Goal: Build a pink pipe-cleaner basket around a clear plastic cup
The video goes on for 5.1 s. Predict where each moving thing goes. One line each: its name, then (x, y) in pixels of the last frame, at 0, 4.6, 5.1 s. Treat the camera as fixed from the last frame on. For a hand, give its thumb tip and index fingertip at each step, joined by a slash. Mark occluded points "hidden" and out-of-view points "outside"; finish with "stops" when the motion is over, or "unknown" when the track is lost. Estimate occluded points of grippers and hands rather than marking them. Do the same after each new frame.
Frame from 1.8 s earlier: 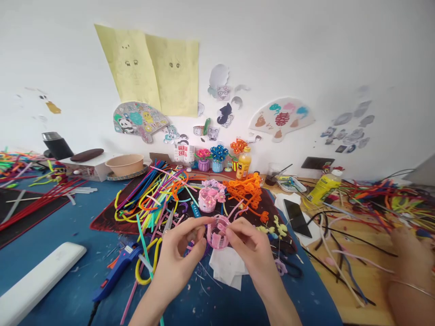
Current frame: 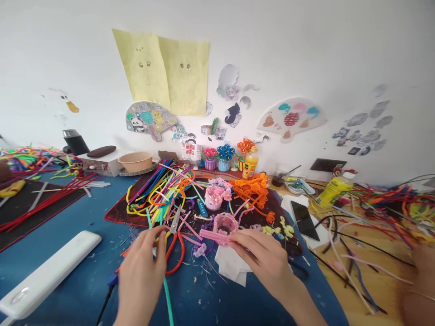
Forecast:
short pink pipe-cleaner strip: (215, 237) (194, 234) (195, 235)
right hand: (236, 244)/(228, 241) (210, 239)/(204, 241) (210, 241)/(205, 242)

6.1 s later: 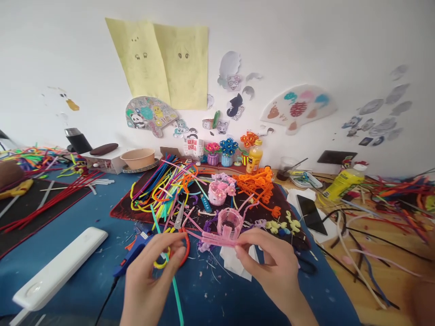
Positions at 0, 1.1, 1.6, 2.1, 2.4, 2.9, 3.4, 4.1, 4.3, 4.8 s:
pink pipe-cleaner basket: (230, 224) (230, 224) (230, 224) (231, 222) (227, 217) (231, 218) (232, 221) (236, 235) stops
short pink pipe-cleaner strip: (219, 240) (220, 248) (230, 247) (259, 244) (260, 247) (246, 236) (243, 235) hidden hidden hidden
left hand: (180, 249)/(181, 238) (203, 246)/(207, 249) (215, 242)/(215, 250) (215, 219)/(229, 218) (224, 223)/(224, 223) (229, 224)/(226, 225) (237, 233)/(232, 234) (242, 237)/(234, 240) (243, 239)/(232, 243) (243, 229)/(235, 239)
right hand: (239, 247)/(238, 252) (236, 252)/(237, 259) (246, 252)/(244, 258) (275, 255)/(273, 260) (276, 258)/(274, 262) (260, 246)/(257, 251) (251, 236)/(249, 240) (247, 228)/(250, 224) (241, 238)/(240, 223) (235, 237)/(234, 222)

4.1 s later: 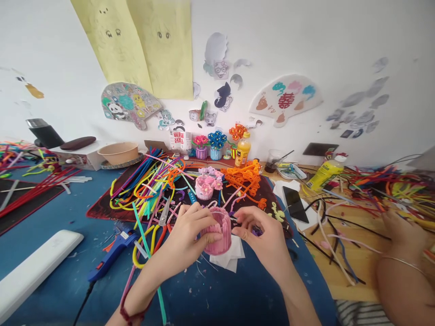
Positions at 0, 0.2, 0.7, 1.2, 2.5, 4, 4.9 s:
left hand: (224, 234)/(217, 237) (224, 236)/(215, 239) (224, 226)/(217, 236) (225, 216)/(217, 230) (225, 212)/(230, 212) (224, 210)/(215, 226) (226, 214)/(220, 230)
right hand: (229, 224)/(234, 220) (223, 235)/(224, 219) (217, 234)/(216, 218) (220, 223)/(219, 213) (223, 240)/(211, 203) (225, 230)/(230, 205) (225, 221)/(224, 216)

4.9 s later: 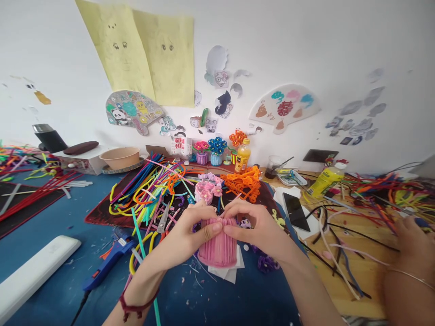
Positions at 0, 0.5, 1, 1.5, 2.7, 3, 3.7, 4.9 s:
pink pipe-cleaner basket: (218, 242) (220, 231) (220, 229) (220, 226) (226, 220) (227, 220) (227, 220) (227, 236)
left hand: (225, 223)/(219, 239) (222, 222)/(222, 219) (218, 222)/(219, 205) (218, 223)/(222, 208) (225, 221)/(230, 202) (227, 220)/(232, 200) (227, 220)/(233, 201) (230, 219)/(229, 204)
right hand: (224, 230)/(223, 224) (226, 228)/(224, 227) (225, 227)/(223, 227) (227, 228)/(226, 227) (236, 223)/(233, 224) (237, 223)/(236, 225) (237, 225)/(236, 227) (234, 226)/(229, 213)

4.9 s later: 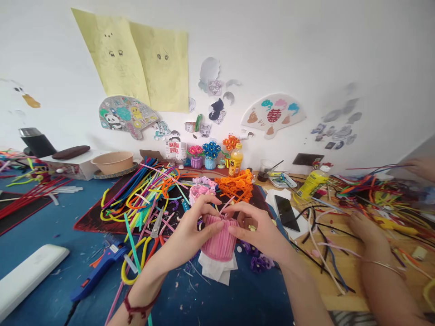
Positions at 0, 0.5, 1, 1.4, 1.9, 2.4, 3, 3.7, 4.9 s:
pink pipe-cleaner basket: (219, 237) (217, 229) (226, 217) (226, 216) (218, 223) (218, 222) (208, 223) (208, 223) (219, 215)
red and yellow handled scissors: (154, 235) (154, 235) (154, 235) (154, 235) (154, 235) (154, 235) (154, 235) (154, 235) (154, 217)
left hand: (222, 221)/(222, 206) (212, 223)/(217, 221) (216, 229)/(222, 229) (215, 230)/(221, 231) (216, 228)/(215, 225) (211, 227)/(214, 224) (156, 239)/(158, 232) (97, 274)/(87, 267) (161, 229)/(158, 230)
right hand: (225, 227)/(222, 215) (227, 234)/(229, 230) (229, 232)/(228, 232) (231, 232)/(230, 231) (228, 234)/(229, 236) (225, 232)/(228, 236) (216, 225)/(217, 229) (217, 228)/(219, 231) (227, 224)/(229, 227)

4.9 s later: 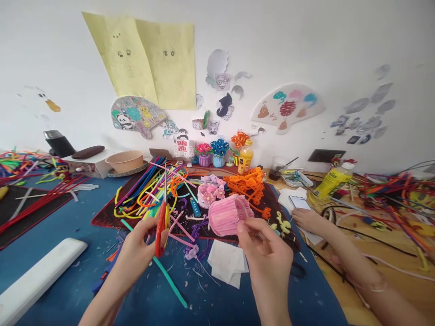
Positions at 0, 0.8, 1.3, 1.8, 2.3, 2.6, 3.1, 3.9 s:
pink pipe-cleaner basket: (229, 216) (243, 213) (242, 215) (242, 217) (240, 225) (237, 225) (235, 225) (226, 226)
red and yellow handled scissors: (163, 216) hidden hidden (204, 262) (199, 260) (198, 258) (188, 253) (222, 235)
right hand: (238, 226)/(240, 230) (253, 223)/(255, 225) (253, 225)/(254, 229) (253, 229)/(254, 233) (254, 230)/(252, 231) (251, 227)/(249, 229) (243, 225)/(241, 233) (231, 240)/(225, 245)

